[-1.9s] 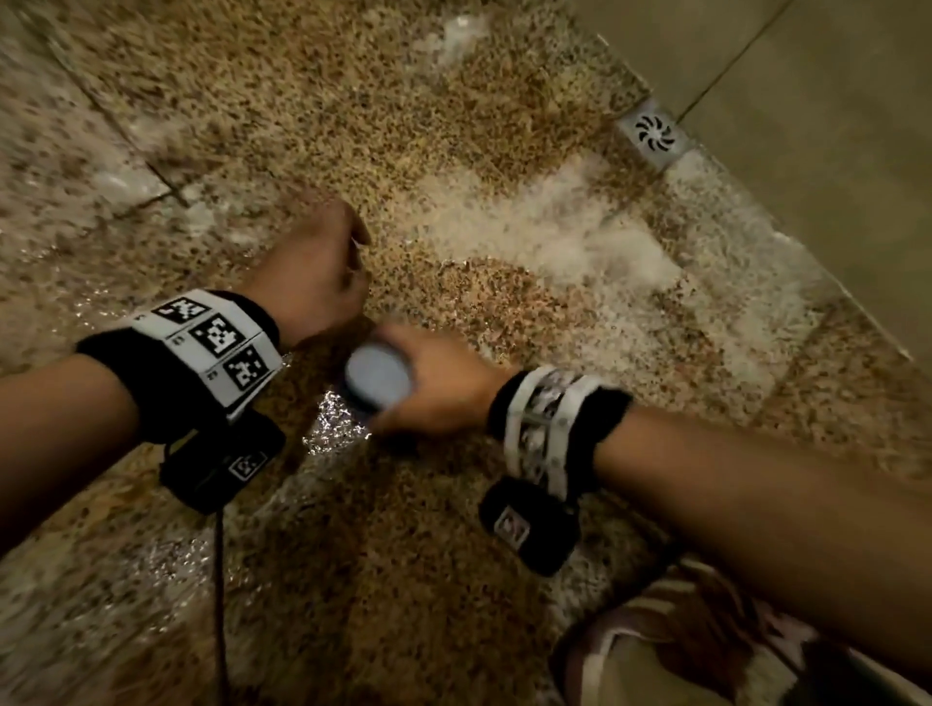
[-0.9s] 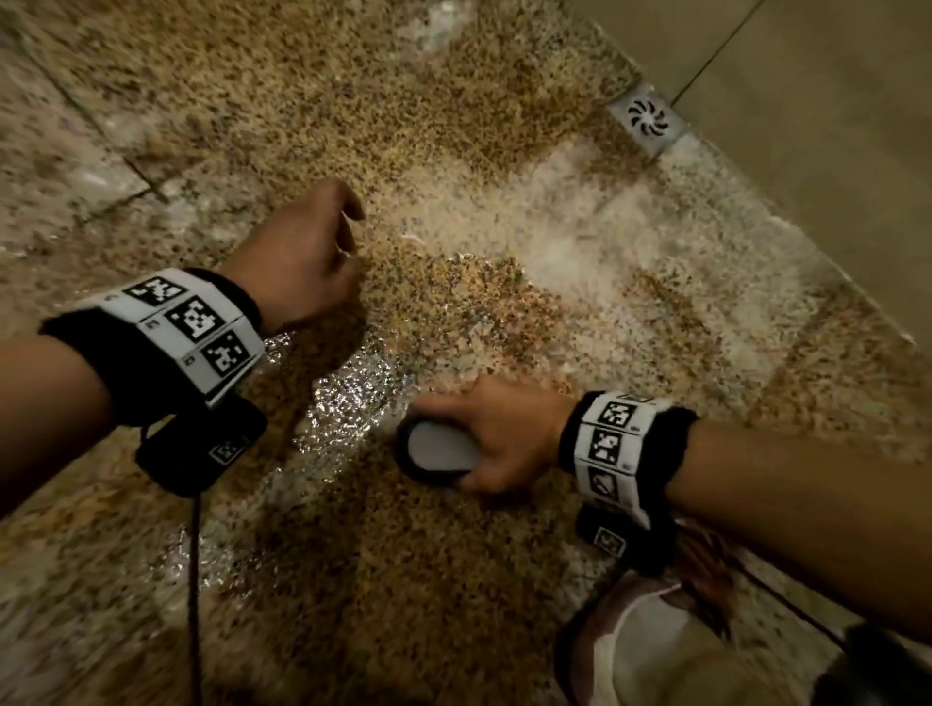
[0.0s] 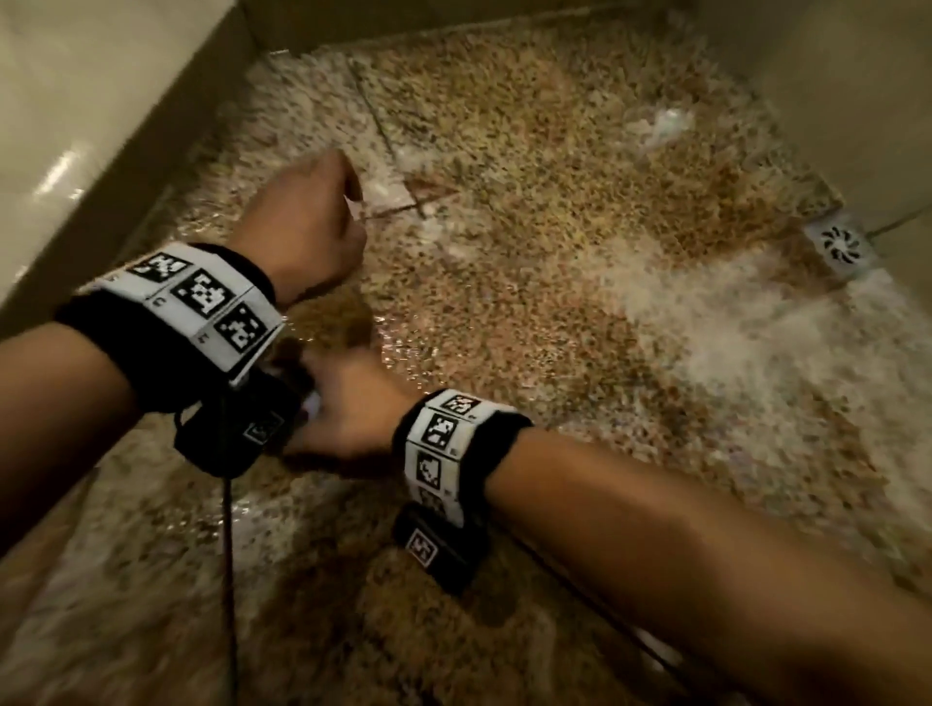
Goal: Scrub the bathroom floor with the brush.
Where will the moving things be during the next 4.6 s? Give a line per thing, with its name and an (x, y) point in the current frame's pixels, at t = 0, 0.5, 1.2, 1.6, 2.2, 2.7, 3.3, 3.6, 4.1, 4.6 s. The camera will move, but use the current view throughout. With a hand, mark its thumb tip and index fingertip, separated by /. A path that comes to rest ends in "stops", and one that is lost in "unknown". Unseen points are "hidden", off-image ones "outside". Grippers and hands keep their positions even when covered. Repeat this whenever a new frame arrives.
gray and black scrub brush: (303, 406) (424, 201) (184, 335) (187, 328) (238, 185) (214, 205) (78, 332) (167, 227) (180, 248) (183, 282)
left hand: (354, 219)/(354, 190) (235, 239)/(231, 214) (47, 398)/(35, 372) (87, 339)/(42, 293) (217, 181)/(210, 176) (209, 206)/(179, 194) (102, 373)/(68, 361) (161, 252)/(153, 239) (170, 262)/(162, 243) (185, 309)/(162, 284)
right hand: (284, 435)/(295, 377) (405, 231)/(427, 186) (185, 358)/(184, 294) (196, 350)/(192, 294) (229, 217)/(233, 171) (213, 234)/(239, 210) (71, 346)/(75, 335) (161, 232)/(155, 236) (179, 253)/(179, 231) (175, 308)/(167, 255)

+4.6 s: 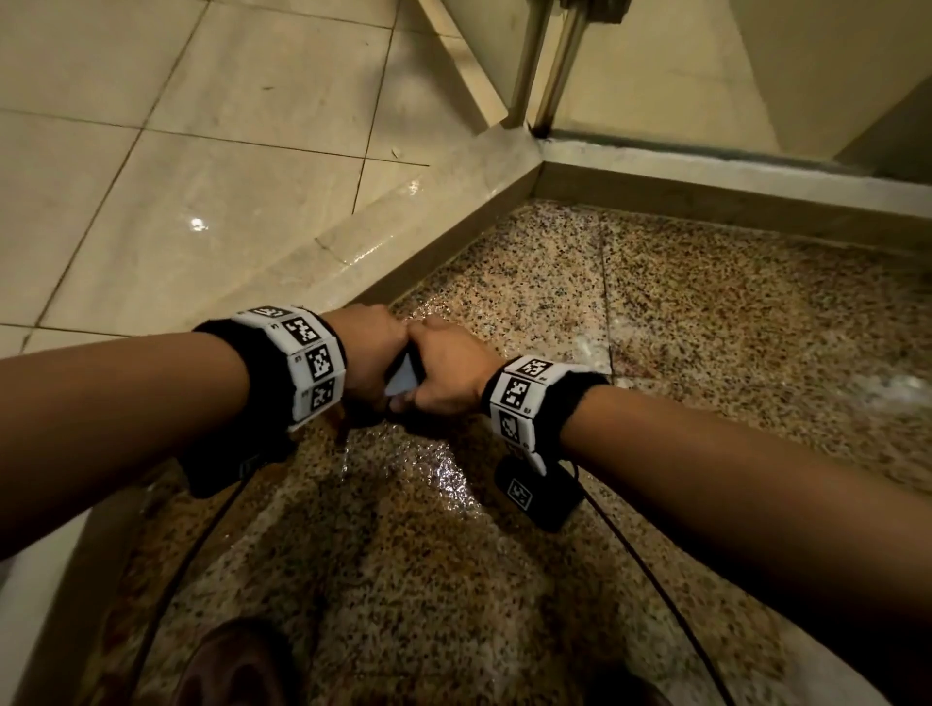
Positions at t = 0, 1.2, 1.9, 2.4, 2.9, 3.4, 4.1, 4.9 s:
gray and black scrub brush: (405, 377) (449, 396) (502, 391) (530, 363) (536, 377) (546, 383) (566, 432) (604, 427)
left hand: (397, 402)/(388, 370) (442, 423)/(434, 394) (485, 410)/(485, 380) (518, 385)/(508, 353) (531, 394)/(524, 372) (529, 406)/(517, 374) (548, 461)/(535, 427) (591, 442)/(577, 419)
right hand: (393, 400)/(402, 347) (458, 420)/(454, 404) (494, 425)/(507, 371) (521, 396)/(529, 346) (527, 397)/(547, 383) (539, 402)/(557, 386) (558, 463)/(573, 442) (598, 448)/(610, 425)

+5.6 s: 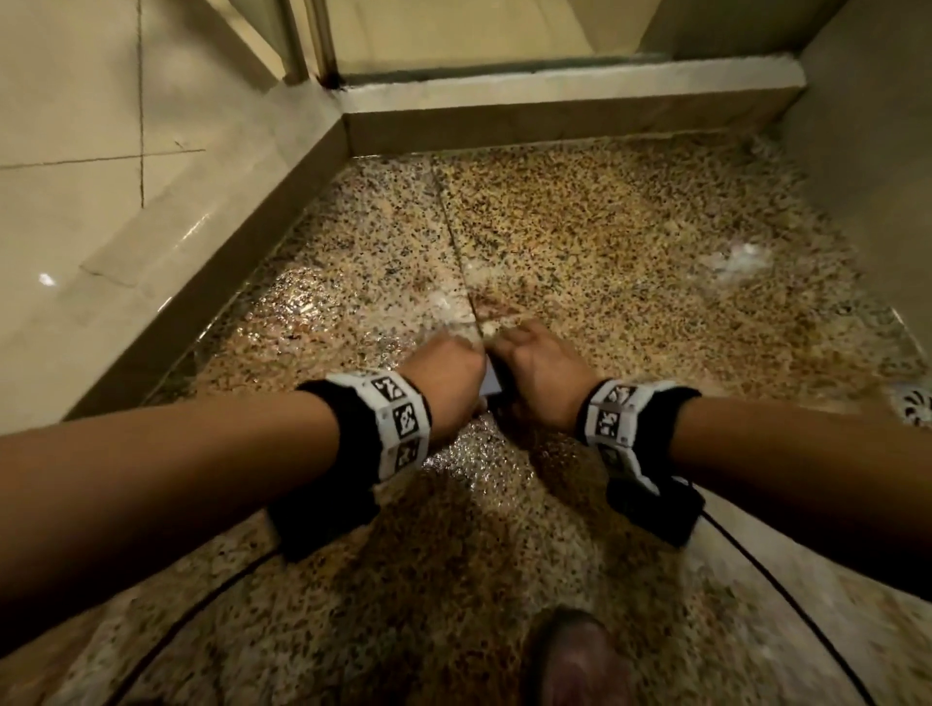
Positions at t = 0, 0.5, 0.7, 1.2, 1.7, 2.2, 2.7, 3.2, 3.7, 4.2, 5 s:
gray and black scrub brush: (492, 378) (500, 339) (501, 375) (495, 332) (500, 355) (503, 375) (494, 374) (508, 325) (562, 342) (552, 381) (435, 413)
left hand: (485, 394)/(478, 362) (487, 333)/(491, 323) (479, 386)/(500, 329) (480, 334)/(488, 298) (497, 366)/(500, 348) (488, 394)/(484, 379) (493, 395)/(485, 375) (504, 335)/(496, 324) (552, 348)/(548, 336) (540, 386)/(528, 381) (424, 419)/(418, 414)
right hand: (495, 396)/(487, 355) (497, 357)/(491, 327) (499, 400)/(493, 348) (488, 330)/(487, 317) (500, 371)/(499, 346) (507, 399)/(508, 374) (495, 391)/(501, 369) (495, 335)/(508, 331) (548, 354)/(556, 343) (546, 395)/(555, 388) (433, 435)/(444, 408)

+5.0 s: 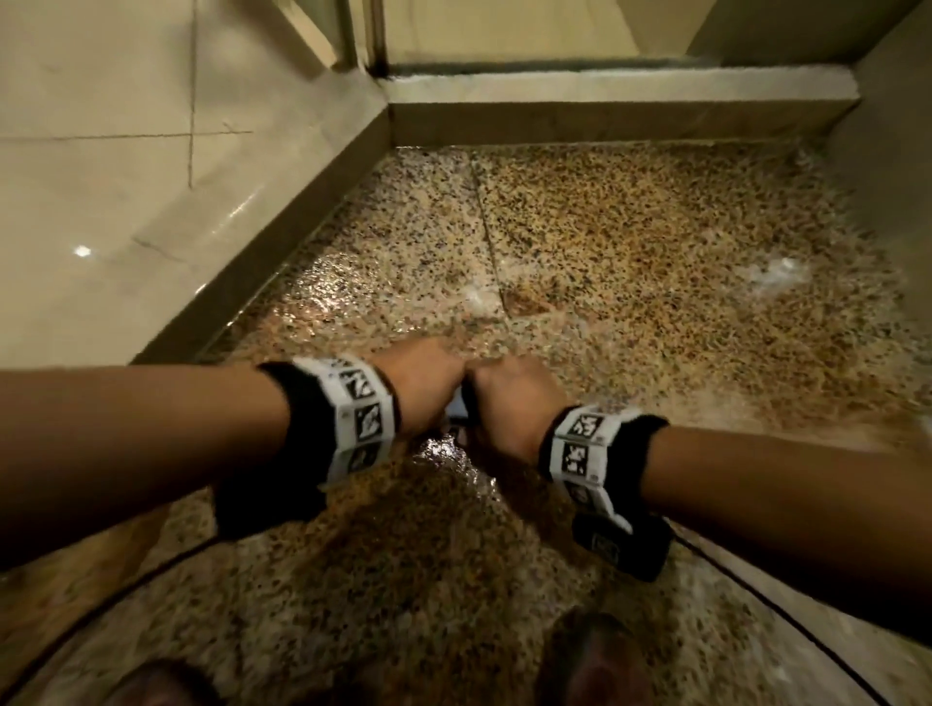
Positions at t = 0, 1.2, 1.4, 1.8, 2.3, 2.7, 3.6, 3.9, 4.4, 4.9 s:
gray and black scrub brush: (460, 403) (339, 303) (336, 340) (328, 317) (298, 286) (367, 206) (474, 264) (359, 346) (437, 342) (475, 296)
left hand: (449, 408)/(444, 403) (333, 312)/(316, 307) (330, 356)/(326, 340) (316, 317)/(321, 295) (244, 177)/(256, 156) (231, 178)/(246, 161) (320, 244)/(334, 226) (337, 247)/(353, 232) (355, 259)/(372, 245) (479, 309)/(479, 248)
right hand: (457, 425)/(469, 399) (332, 322)/(346, 296) (330, 358)/(341, 312) (321, 332)/(328, 292) (293, 306)/(302, 249) (343, 229)/(381, 197) (456, 284)/(489, 248) (359, 368)/(361, 308) (436, 368)/(439, 313) (469, 315)/(469, 272)

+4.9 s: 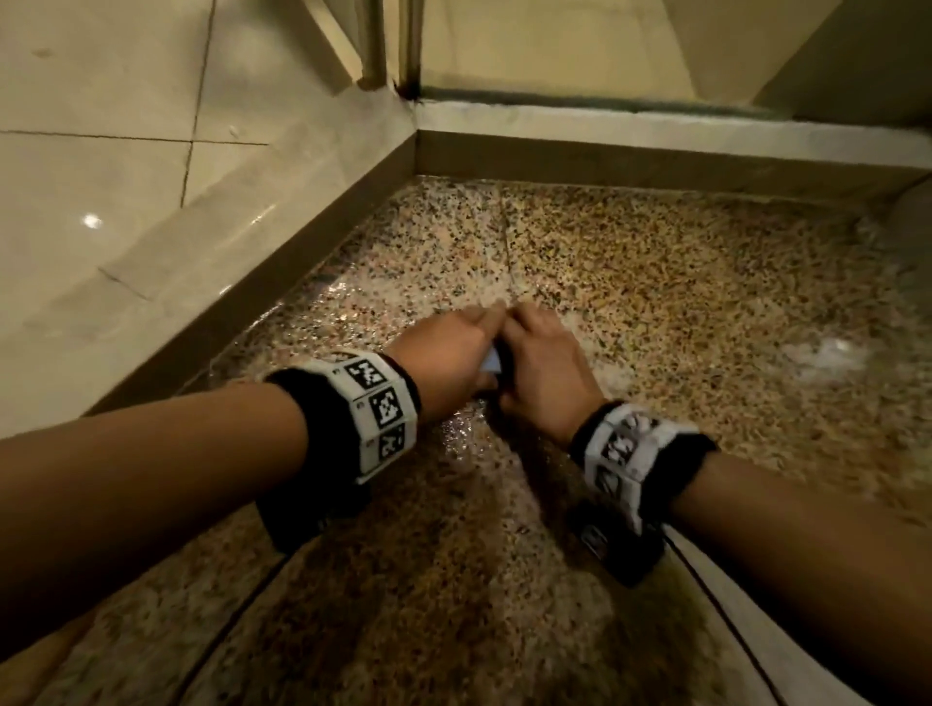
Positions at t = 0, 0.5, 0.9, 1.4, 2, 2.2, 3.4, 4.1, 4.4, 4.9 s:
gray and black scrub brush: (495, 361) (510, 311) (516, 311) (542, 305) (533, 380) (544, 313) (535, 306) (489, 311) (290, 356) (317, 324)
left hand: (499, 380)/(505, 307) (512, 348)/(508, 288) (525, 323)/(504, 305) (531, 314)/(516, 295) (524, 385)/(503, 364) (544, 318)/(518, 304) (523, 308)/(515, 298) (484, 240)/(477, 219) (438, 175)/(444, 172) (362, 113)/(378, 115)
right hand: (486, 383)/(490, 331) (514, 305)/(516, 274) (515, 312)/(514, 286) (522, 336)/(532, 298) (513, 404)/(523, 368) (529, 335)/(534, 309) (520, 329)/(532, 299) (475, 334)/(507, 294) (304, 381)/(308, 336) (318, 344)/(329, 293)

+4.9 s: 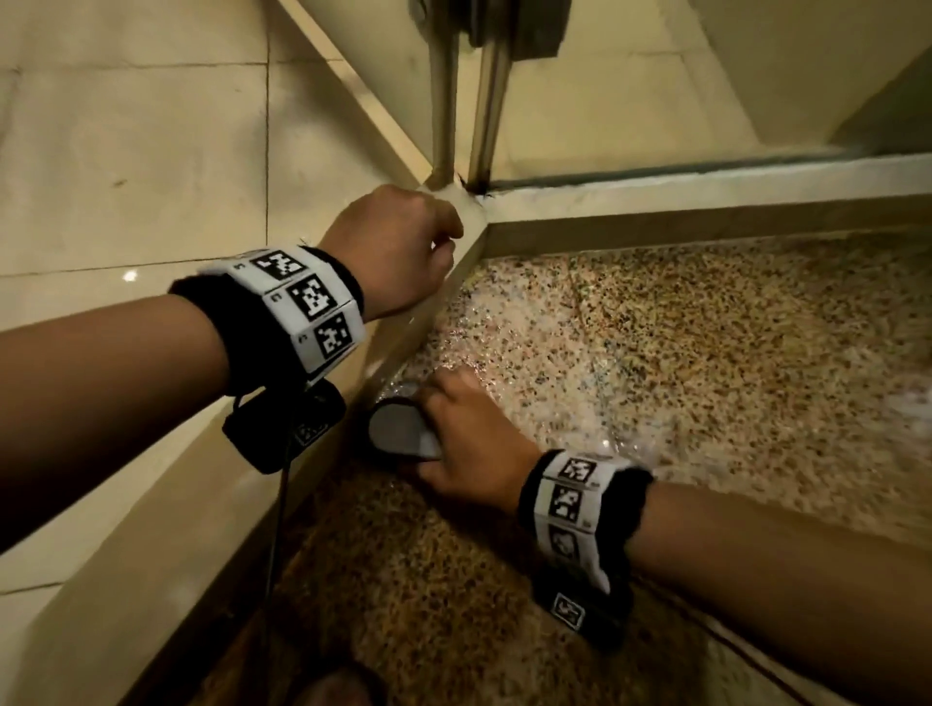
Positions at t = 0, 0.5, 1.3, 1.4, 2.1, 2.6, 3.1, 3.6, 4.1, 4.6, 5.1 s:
gray and black scrub brush: (409, 432) (442, 374) (737, 297) (703, 290) (663, 273) (716, 296) (646, 337) (665, 388) (626, 404) (632, 406) (645, 444)
left hand: (452, 237)/(462, 230) (485, 224)/(493, 220) (571, 230)/(570, 226) (544, 220)/(548, 216) (492, 218)/(496, 212) (510, 212)/(521, 206) (538, 232)/(548, 227) (572, 251)/(579, 250) (519, 342)/(521, 330) (546, 328)/(540, 327) (591, 346)/(578, 340)
right hand: (414, 455)/(415, 397) (428, 408)/(452, 356) (699, 295)/(767, 296) (671, 294)/(728, 288) (630, 274)/(695, 257) (678, 307)/(751, 284) (614, 348)/(662, 318) (634, 398)/(671, 365) (598, 423)/(622, 382) (607, 428)/(637, 388) (619, 459)/(639, 433)

